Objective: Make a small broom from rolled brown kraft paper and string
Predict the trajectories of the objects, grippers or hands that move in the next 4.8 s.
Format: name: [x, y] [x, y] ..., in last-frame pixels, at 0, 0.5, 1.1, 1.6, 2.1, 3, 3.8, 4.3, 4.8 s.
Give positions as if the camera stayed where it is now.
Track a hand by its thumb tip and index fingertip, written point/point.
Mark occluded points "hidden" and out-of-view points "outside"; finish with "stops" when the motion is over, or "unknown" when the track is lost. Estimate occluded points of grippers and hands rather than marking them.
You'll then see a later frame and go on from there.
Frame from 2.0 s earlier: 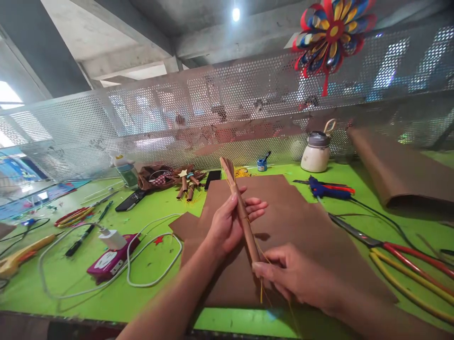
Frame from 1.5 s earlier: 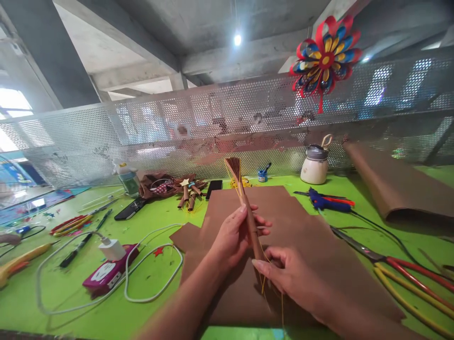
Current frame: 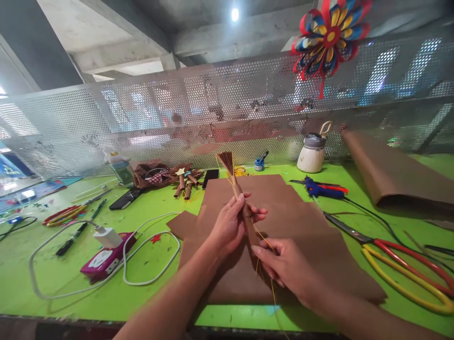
rolled paper broom with yellow string: [243, 207] [240, 203] [246, 205] [245, 198] [239, 203] [237, 192] [230, 189] [248, 187] [286, 189]
left hand: [246, 197]/[250, 196] [245, 196]/[248, 197] [251, 200]/[256, 199] [250, 200]/[255, 198] [241, 195]/[246, 198] [243, 195]/[247, 193] [244, 197]/[239, 198] [258, 203]/[248, 201] [265, 217]/[263, 198]
right hand: [250, 244]/[263, 261] [254, 236]/[258, 257] [281, 250]/[280, 262] [289, 270]/[296, 289] [263, 239]/[253, 218] [269, 211]/[266, 217] [249, 222]/[250, 212] [259, 207]/[256, 215] [267, 200]/[270, 208]

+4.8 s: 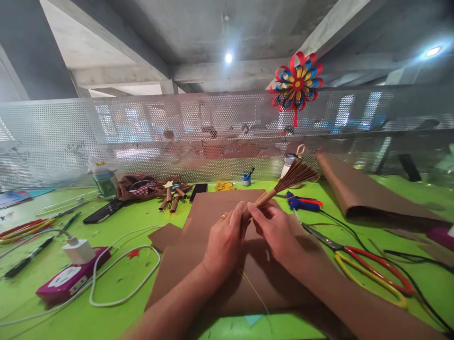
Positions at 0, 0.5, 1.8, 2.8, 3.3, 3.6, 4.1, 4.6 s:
rolled paper broom with yellow string: [267, 197] [261, 202] [269, 197] [247, 192] [249, 188] [256, 193] [256, 200] [249, 208]
left hand: [249, 224]/[247, 206] [249, 223]/[251, 213] [261, 242]/[272, 229] [241, 212]/[248, 231] [245, 212]/[250, 224] [256, 218]/[251, 225] [253, 218]/[262, 227] [253, 223]/[256, 225]
right hand: [250, 206]/[253, 215] [255, 201]/[260, 211] [268, 202]/[256, 198] [249, 214]/[246, 216] [255, 207]/[250, 214] [250, 208]/[248, 214] [250, 209]/[242, 214] [245, 213]/[236, 217]

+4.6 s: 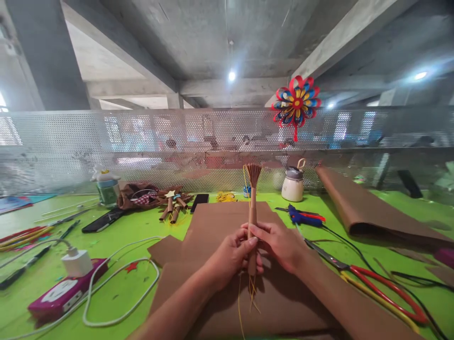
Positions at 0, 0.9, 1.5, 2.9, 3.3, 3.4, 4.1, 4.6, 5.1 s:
rolled paper broom with yellow string: [253, 222] [256, 225] [238, 226] hidden [197, 233] [199, 232] [211, 228] stops
large folded kraft paper sheet: [248, 288] [248, 288] [248, 288] [248, 288] [241, 294] [243, 292] [253, 287] [247, 261] [247, 270]
left hand: [257, 238]/[260, 240] [262, 243]/[266, 243] [242, 224]/[247, 230] unknown
right hand: [249, 228]/[240, 231] [253, 223]/[250, 226] [255, 222]/[250, 235] [238, 264]/[238, 266] [237, 263]/[237, 266] [237, 262]/[237, 265] [248, 267]/[258, 264] [248, 240]/[251, 240] [252, 237]/[251, 235]

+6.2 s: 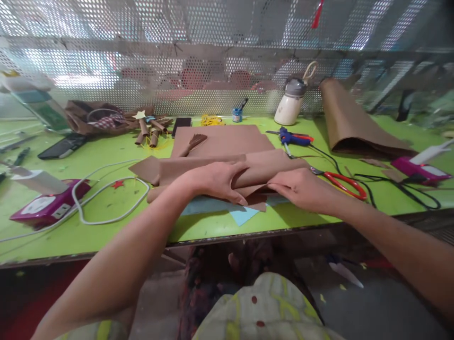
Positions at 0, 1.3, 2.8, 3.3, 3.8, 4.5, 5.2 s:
large folded kraft paper sheet: [223, 175] [227, 165] [224, 163] [225, 168] [223, 164] stops
long curved kraft paper strip: hidden hidden hidden hidden hidden [238, 190] [226, 209]
flat kraft paper offcut: [257, 198] [263, 190] [257, 190] [260, 189] [260, 177] [280, 196] [280, 196]
left hand: [246, 205]/[251, 167] [235, 173]/[243, 152] [232, 169]/[236, 152] [231, 177]/[237, 155] [230, 168]/[235, 153] [230, 164]/[235, 150] [230, 168]/[234, 152]
right hand: [271, 187]/[269, 193] [272, 209]/[275, 205] [278, 201]/[271, 204] [280, 208]/[273, 206] [288, 179]/[275, 171] [253, 205]/[253, 208] [252, 242]/[254, 251]

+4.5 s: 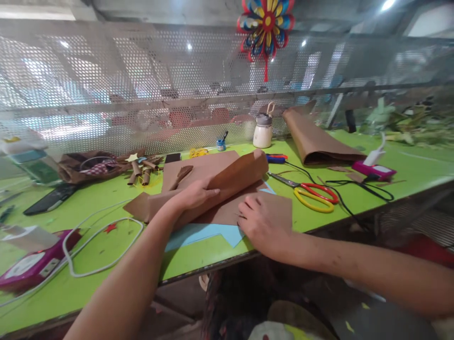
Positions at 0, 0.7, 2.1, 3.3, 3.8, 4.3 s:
large folded kraft paper sheet: [213, 189] [211, 192] [215, 201] [209, 205] [209, 205] hidden
long curved kraft paper strip: [231, 213] [222, 234] [333, 77] [237, 181] [230, 186] [231, 186]
left hand: [220, 191]/[224, 178] [221, 195]/[223, 180] [243, 214]/[238, 202] [222, 198]/[230, 196] [224, 197]/[227, 198] unknown
right hand: [246, 226]/[247, 229] [250, 262]/[253, 272] [313, 110]/[303, 110] [233, 205]/[228, 210] [241, 196]/[237, 200] [240, 194]/[226, 191]

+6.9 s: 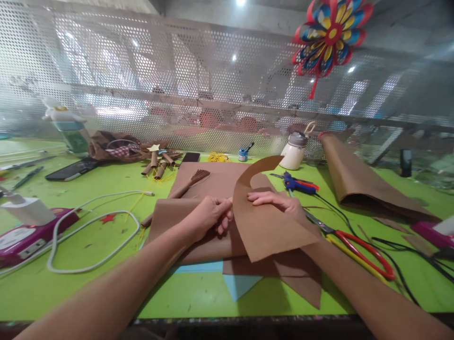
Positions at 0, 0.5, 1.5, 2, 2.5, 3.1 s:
large folded kraft paper sheet: [221, 236] [221, 236] [221, 236] [253, 228] [248, 236] [256, 240]
long curved kraft paper strip: [255, 208] [249, 206] [237, 204] [230, 202] [224, 201] [221, 220]
left hand: [241, 203]/[231, 218] [235, 198]/[238, 202] [235, 203]/[230, 202] unknown

